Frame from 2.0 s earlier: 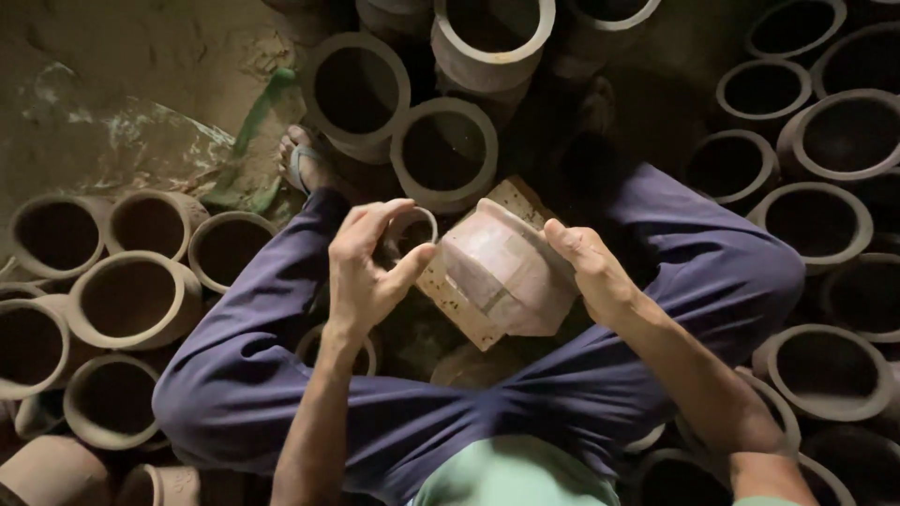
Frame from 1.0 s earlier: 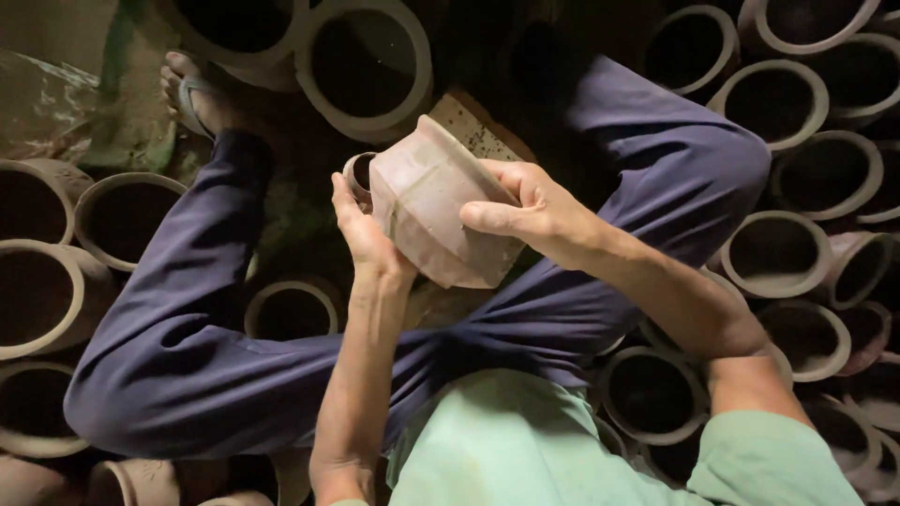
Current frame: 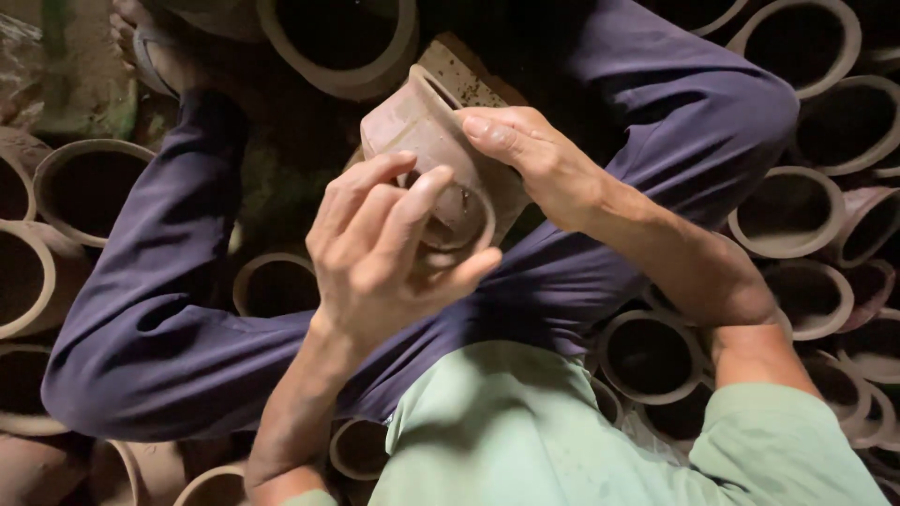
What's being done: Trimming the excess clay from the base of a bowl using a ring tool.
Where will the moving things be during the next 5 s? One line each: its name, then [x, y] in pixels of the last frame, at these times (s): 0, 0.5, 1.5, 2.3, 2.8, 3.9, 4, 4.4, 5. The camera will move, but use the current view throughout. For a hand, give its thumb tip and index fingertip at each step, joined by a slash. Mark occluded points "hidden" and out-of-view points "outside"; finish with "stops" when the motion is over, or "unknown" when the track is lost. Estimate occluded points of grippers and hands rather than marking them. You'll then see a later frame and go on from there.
unfired clay bowl: [443, 157] [445, 149] [446, 165] [412, 209] [420, 200] [435, 180] [439, 178] stops
metal ring trimming tool: [450, 222] [461, 211] [356, 222] [326, 128] [342, 201] [426, 257] [393, 264] [440, 253] [427, 197]
left hand: [499, 238]/[441, 168] [503, 220]/[453, 156] [398, 233]/[349, 165] [279, 133]/[335, 91] [366, 238]/[326, 148] [465, 264]/[420, 200] [434, 266]/[389, 210] [482, 264]/[441, 196] [481, 210]/[410, 139]
right hand: [471, 122]/[432, 153] [477, 110]/[438, 149] [485, 124]/[441, 155] [454, 213]/[434, 216] [440, 236]/[414, 200] [469, 161]/[472, 202] [478, 148]/[463, 194] [480, 138]/[452, 186] [486, 144]/[452, 194]

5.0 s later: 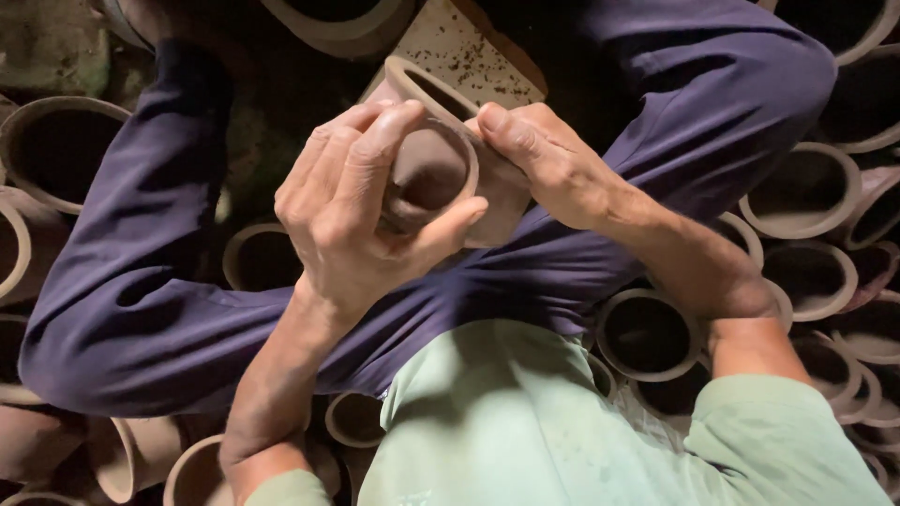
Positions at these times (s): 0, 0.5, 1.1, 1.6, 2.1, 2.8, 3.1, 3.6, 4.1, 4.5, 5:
unfired clay bowl: [444, 152] [442, 156] [453, 157] [449, 175] [468, 160] [427, 198] [421, 204] [431, 200] [431, 193] [439, 170] [436, 170]
metal ring trimming tool: [427, 171] [425, 198] [347, 219] [358, 232] [479, 207] [349, 90] [333, 118] [360, 156] [313, 115] [455, 199] [444, 204]
left hand: [486, 188]/[409, 104] [485, 221]/[411, 135] [390, 250]/[330, 149] [401, 248]/[357, 173] [527, 229]/[477, 147] [300, 86]/[385, 75] [271, 118]/[354, 93] [346, 190]/[350, 109] [251, 121]/[325, 102] [509, 218]/[432, 143] [496, 207]/[423, 145]
right hand: [495, 113]/[454, 168] [491, 98]/[463, 162] [508, 96]/[470, 156] [513, 118]/[491, 174] [493, 98]/[456, 155] [497, 238]/[471, 224] [461, 218]/[461, 228] [456, 199]/[472, 222] [480, 161]/[432, 177] [473, 124]/[433, 167] [466, 137]/[434, 174]

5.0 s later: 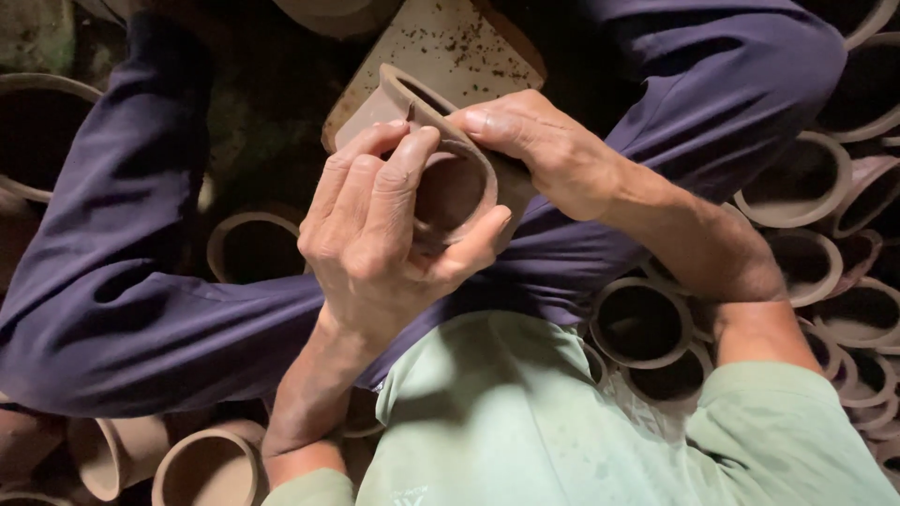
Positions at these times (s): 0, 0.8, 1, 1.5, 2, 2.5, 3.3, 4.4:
unfired clay bowl: [436, 155] [437, 152] [441, 135] [450, 131] [453, 127] [458, 131] [441, 142] [427, 152]
metal ring trimming tool: [447, 191] [389, 237] [362, 262] [412, 254] [407, 248] [366, 228] [242, 58] [443, 188]
left hand: [502, 195]/[425, 127] [435, 242]/[369, 172] [422, 274]/[350, 187] [465, 251]/[409, 182] [463, 252]/[406, 178] [421, 252]/[356, 164] [279, 88]/[335, 54] [501, 199]/[416, 121]
right hand: [469, 119]/[432, 159] [488, 111]/[443, 139] [509, 86]/[457, 130] [493, 72]/[455, 123] [498, 65]/[460, 115] [501, 56]/[462, 112] [484, 93]/[434, 136] [467, 117]/[437, 160]

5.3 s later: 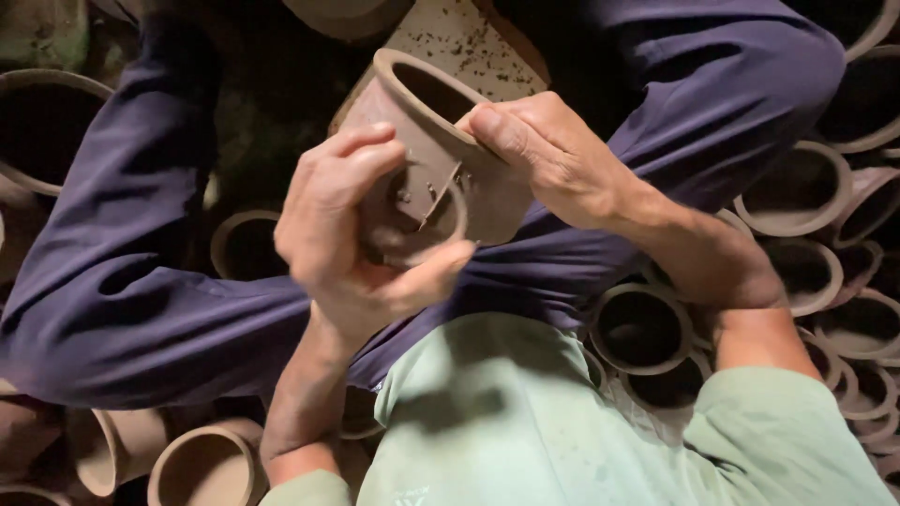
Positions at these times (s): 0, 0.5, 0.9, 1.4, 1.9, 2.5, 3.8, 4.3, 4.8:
unfired clay bowl: [439, 149] [443, 135] [441, 124] [448, 115] [454, 137] [442, 140] [461, 132] [467, 125] [472, 121]
metal ring trimming tool: [415, 214] [446, 194] [397, 250] [464, 168] [392, 232] [335, 263] [447, 213] [433, 218] [454, 194]
left hand: [474, 228]/[392, 145] [495, 192]/[434, 128] [437, 245]/[384, 194] [527, 188]/[454, 107] [453, 250]/[383, 163] [386, 277]/[326, 197] [512, 235]/[430, 140] [487, 227]/[418, 148] [517, 211]/[436, 117]
right hand: [483, 115]/[455, 156] [480, 122]/[454, 155] [495, 99]/[472, 125] [504, 99]/[473, 134] [529, 83]/[487, 128] [530, 80]/[482, 129] [552, 31]/[495, 92] [570, 26]/[508, 95] [571, 28]/[514, 102]

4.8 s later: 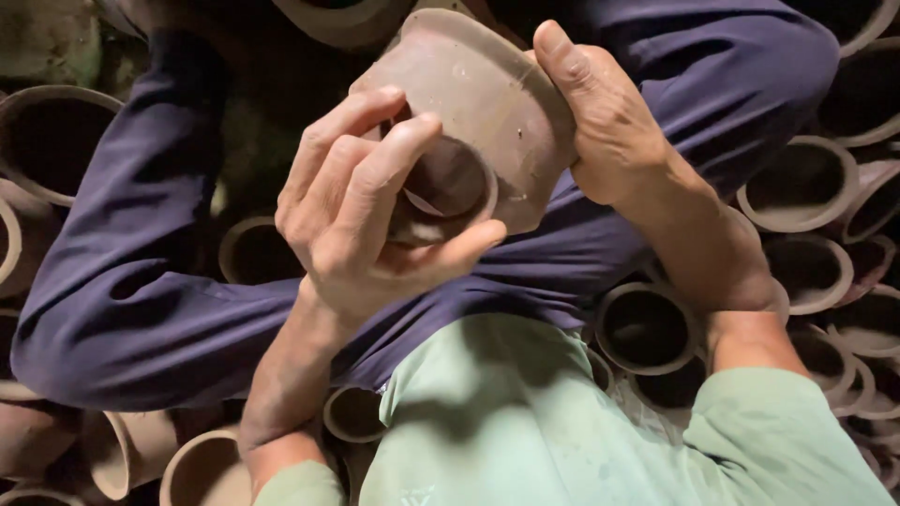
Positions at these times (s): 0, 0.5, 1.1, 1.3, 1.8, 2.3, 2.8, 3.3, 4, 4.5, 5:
unfired clay bowl: [464, 121] [458, 113] [451, 107] [451, 116] [448, 116] [451, 119] [431, 174] [415, 174] [419, 159] [448, 140] [449, 163]
metal ring trimming tool: [444, 190] [482, 194] [447, 176] [370, 215] [455, 149] [295, 91] [258, 69] [298, 108] [435, 213] [339, 251] [319, 230]
left hand: [507, 206]/[424, 115] [534, 219]/[483, 133] [498, 193]/[450, 99] [426, 230]/[360, 137] [510, 167]/[443, 78] [220, 90]/[325, 67] [174, 80]/[282, 44] [234, 109]/[330, 96] [488, 236]/[437, 152] [394, 269]/[327, 184] [376, 256]/[301, 165]
right hand: [557, 27]/[506, 102] [543, 15]/[473, 72] [515, 57]/[464, 111] [525, 59]/[469, 112] [509, 79]/[464, 121] [552, 59]/[486, 51] [506, 191]/[472, 197] [472, 236]/[446, 227] [493, 136]/[431, 185] [520, 99]/[451, 121] [549, 92]/[473, 117]

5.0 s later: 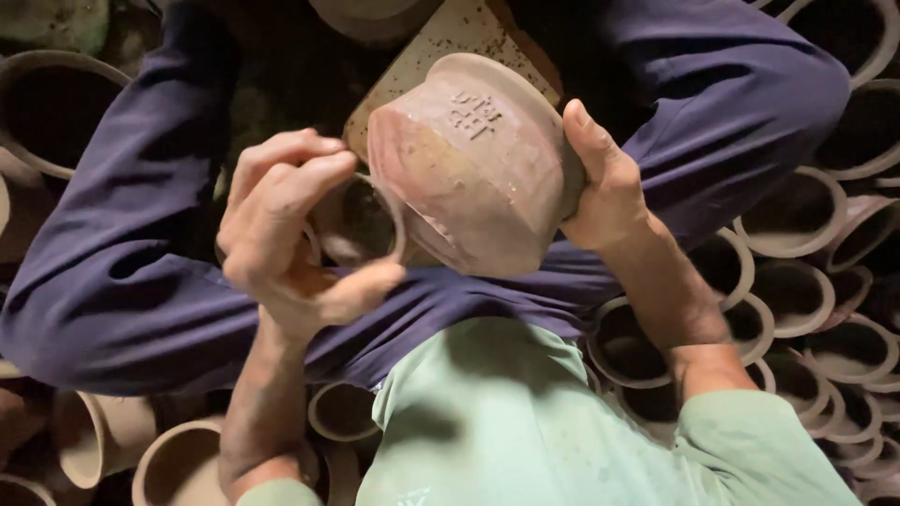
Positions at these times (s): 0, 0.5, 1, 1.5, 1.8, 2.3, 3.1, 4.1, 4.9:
unfired clay bowl: [472, 166] [464, 162] [468, 129] [496, 120] [488, 130] [490, 122] [430, 131] [468, 131] [472, 120]
metal ring trimming tool: [356, 224] [278, 140] [360, 186] [433, 183] [445, 231] [271, 194] [366, 258] [362, 154] [429, 186]
left hand: [411, 253]/[343, 156] [221, 167]/[268, 84] [402, 228]/[332, 129] [494, 211]/[403, 115] [496, 250]/[423, 172] [211, 221]/[260, 122] [429, 289]/[333, 208] [402, 188]/[333, 96] [483, 207]/[395, 121]
right hand: [580, 104]/[499, 121] [587, 102]/[494, 112] [575, 84]/[503, 67] [610, 108]/[536, 69] [605, 89]/[529, 67] [616, 70]/[547, 51] [546, 48]/[469, 37] [551, 160]/[498, 134] [557, 144]/[509, 100]

